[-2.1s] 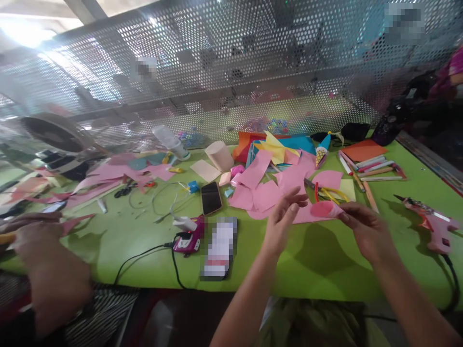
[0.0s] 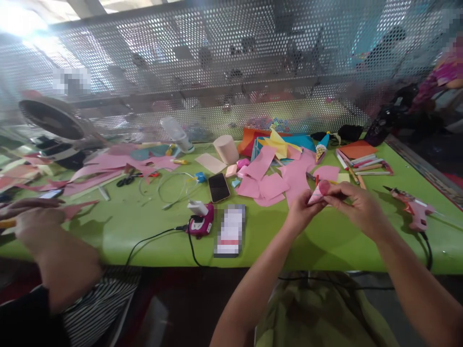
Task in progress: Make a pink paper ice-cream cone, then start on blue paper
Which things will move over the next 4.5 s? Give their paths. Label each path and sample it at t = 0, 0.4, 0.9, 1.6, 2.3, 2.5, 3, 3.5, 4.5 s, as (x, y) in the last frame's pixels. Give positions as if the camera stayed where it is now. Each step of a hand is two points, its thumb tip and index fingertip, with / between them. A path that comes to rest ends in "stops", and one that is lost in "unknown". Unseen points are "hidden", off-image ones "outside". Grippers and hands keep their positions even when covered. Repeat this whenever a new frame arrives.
pink paper cone with grid pattern: (319, 192) (331, 185) (333, 184) (336, 183) (334, 184) (336, 181) (334, 195) (317, 201) (317, 198)
left hand: (329, 202)/(321, 200) (326, 197)/(327, 202) (324, 195)/(327, 200) (325, 196)/(326, 202) (325, 196)/(328, 196) (323, 196)/(318, 191) (316, 192)/(320, 188) (308, 187)/(314, 186) (312, 190)/(315, 186)
right hand: (324, 198)/(322, 197) (332, 190)/(331, 192) (335, 189)/(334, 190) (338, 184)/(342, 191) (335, 185)/(338, 190) (341, 180)/(340, 185) (331, 197)/(321, 197) (320, 208)/(316, 222) (321, 199)/(301, 203)

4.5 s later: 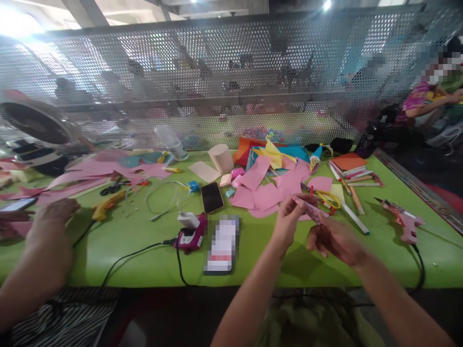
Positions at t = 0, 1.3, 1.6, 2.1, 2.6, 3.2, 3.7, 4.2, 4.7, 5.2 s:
pink paper cone with grid pattern: (312, 210) (326, 197) (328, 199) (327, 202) (316, 192) (309, 191) (317, 188) (321, 188) stops
left hand: (306, 202)/(310, 197) (310, 204)/(308, 208) (316, 211)/(314, 215) (320, 216)/(317, 219) (317, 209)/(312, 212) (319, 210)/(310, 209) (321, 211)/(310, 207) (322, 209)/(315, 213) (317, 204)/(318, 213) (321, 207)/(318, 214)
right hand: (315, 211)/(296, 215) (328, 197)/(323, 205) (328, 198)/(323, 206) (328, 198)/(324, 205) (326, 199)/(328, 190) (314, 208)/(314, 206) (314, 207)/(316, 209) (315, 205)/(320, 208) stops

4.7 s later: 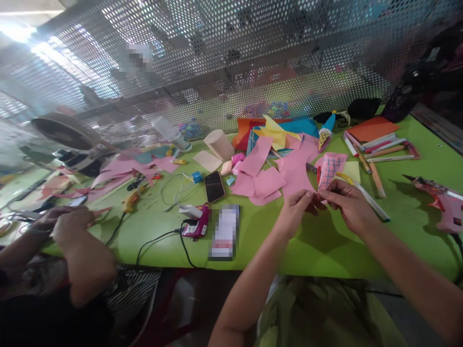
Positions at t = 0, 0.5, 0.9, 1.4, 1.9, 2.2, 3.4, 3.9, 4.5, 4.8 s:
pink paper cone with grid pattern: (328, 173) (328, 174) (333, 174) (317, 181) (315, 195) (314, 199) (318, 201) (315, 202) (320, 195) (323, 193)
left hand: (317, 192)/(321, 202) (322, 196)/(320, 202) (320, 200)/(319, 198) (313, 201)/(314, 198) (318, 205)/(312, 200) (314, 206)/(307, 202) (305, 212)/(305, 206) (311, 211)/(311, 204) (316, 205)/(311, 198) (317, 198)/(317, 204)
right hand: (319, 191)/(328, 196) (318, 192)/(327, 195) (323, 190)/(324, 188) (324, 195)/(338, 168) (319, 206)/(316, 204) (318, 208)/(313, 206) (314, 207)/(309, 203) (312, 210)/(306, 203) (319, 201)/(315, 196) (327, 197)/(325, 190)

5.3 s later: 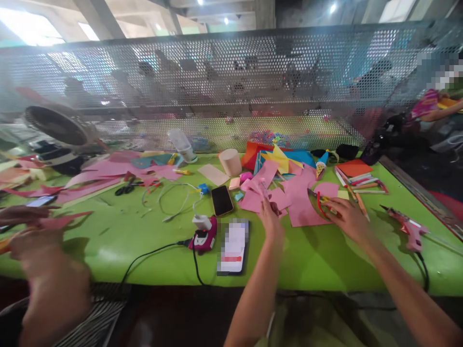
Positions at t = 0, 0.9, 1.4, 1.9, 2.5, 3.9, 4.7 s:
pink paper cone with grid pattern: (263, 196) (251, 205) stops
blue paper sheet: (300, 157) (300, 157) (300, 157) (300, 157) (300, 157) (302, 159) (343, 156)
large pink paper offcut: (302, 200) (299, 189) (290, 183) (276, 188) (271, 182) (264, 175) (264, 175)
pink rectangular paper piece: hidden hidden hidden (304, 178) (322, 170) (293, 186) (280, 175)
red and yellow scissors: (326, 204) (336, 200) stops
pink semicircle paper: (327, 190) (337, 185) stops
small pale yellow paper: (343, 196) (351, 198) stops
left hand: (265, 194)/(272, 196) (280, 197)/(285, 198) (291, 199)/(294, 200) (296, 204)/(296, 198) (293, 208)/(287, 197) (306, 209)/(300, 198) (288, 187)/(286, 183)
right hand: (328, 211)/(323, 204) (306, 212)/(300, 202) (291, 211)/(283, 206) (302, 194)/(300, 193) (330, 177)/(328, 174) (311, 156)/(308, 155) (385, 140)/(379, 137)

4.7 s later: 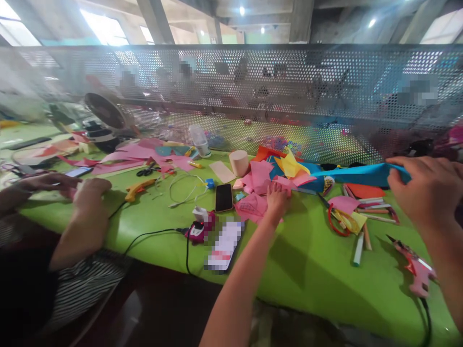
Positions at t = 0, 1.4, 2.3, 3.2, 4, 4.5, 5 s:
blue paper sheet: (351, 175) (310, 276) (307, 259) (301, 259) stops
left hand: (289, 197)/(288, 192) (276, 292)/(302, 286) (273, 272)/(269, 283) (270, 266)/(274, 251) stops
right hand: (396, 166)/(391, 162) (367, 324)/(334, 283) (336, 279)/(348, 293) (334, 279)/(332, 266) (334, 276)/(327, 268) stops

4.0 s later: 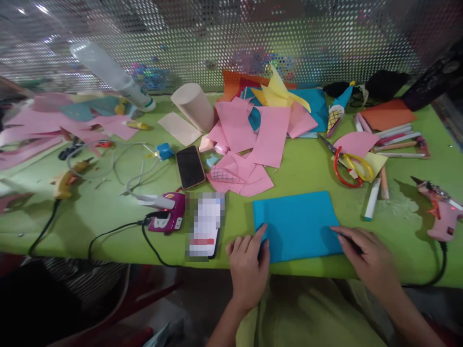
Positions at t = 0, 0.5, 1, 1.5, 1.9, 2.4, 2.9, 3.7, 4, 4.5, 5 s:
left hand: (265, 241)/(268, 226) (265, 240)/(268, 226) (264, 241)/(267, 225) (265, 241)/(263, 225) (265, 242)/(264, 223) (287, 254)/(292, 230) (292, 258)/(296, 232) (292, 261)/(297, 233) (293, 262)/(296, 232) (292, 263)/(298, 235) (286, 255)/(283, 222)
right hand: (341, 239)/(332, 230) (340, 239)/(331, 229) (341, 241)/(333, 228) (339, 242)/(333, 227) (339, 240)/(331, 228) (338, 236)/(330, 225) (322, 274)/(316, 248) (303, 289)/(300, 262) (332, 279)/(333, 257) (329, 210)/(326, 193) (324, 208)/(323, 198)

